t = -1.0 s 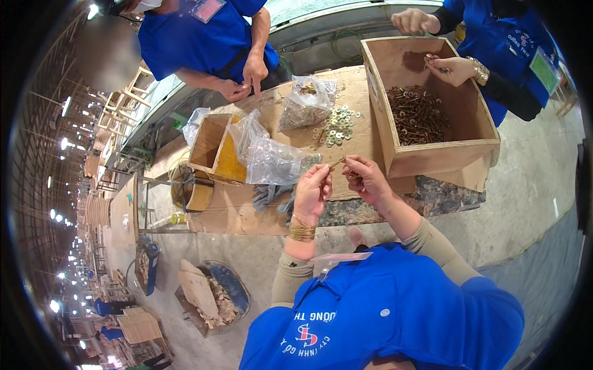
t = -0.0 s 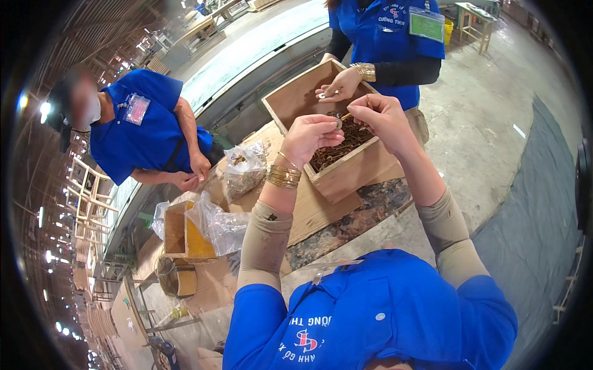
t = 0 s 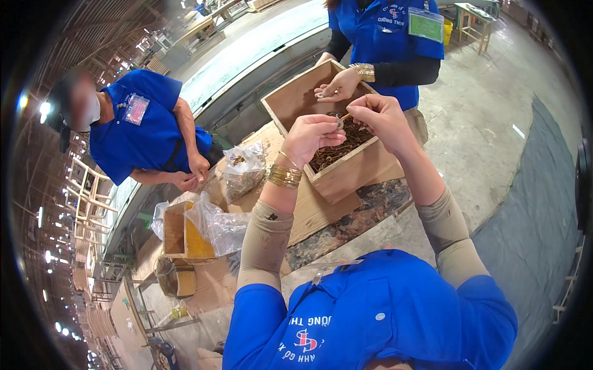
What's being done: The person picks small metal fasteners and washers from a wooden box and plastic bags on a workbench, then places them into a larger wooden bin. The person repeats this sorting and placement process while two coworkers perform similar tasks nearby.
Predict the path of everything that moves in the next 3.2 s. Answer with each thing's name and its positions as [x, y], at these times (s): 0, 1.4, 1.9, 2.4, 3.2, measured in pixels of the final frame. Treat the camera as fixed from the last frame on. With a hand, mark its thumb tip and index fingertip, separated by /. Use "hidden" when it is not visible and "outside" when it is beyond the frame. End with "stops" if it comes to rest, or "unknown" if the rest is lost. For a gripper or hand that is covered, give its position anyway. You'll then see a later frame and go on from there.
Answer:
brass-colored bolt: [346, 117] [345, 117] [344, 119] [325, 107] [331, 110]
handful of brass bolts: [362, 124] [356, 119] [352, 123] [344, 118] [347, 116]
left hand: [333, 123]/[337, 123] [340, 118]/[342, 122] [339, 116]/[335, 123] [314, 108]/[317, 116] [318, 116]/[322, 116]
right hand: [353, 108]/[351, 110] [350, 99]/[349, 110] [344, 99]/[345, 113] [338, 104]/[335, 112] [340, 104]/[341, 111]

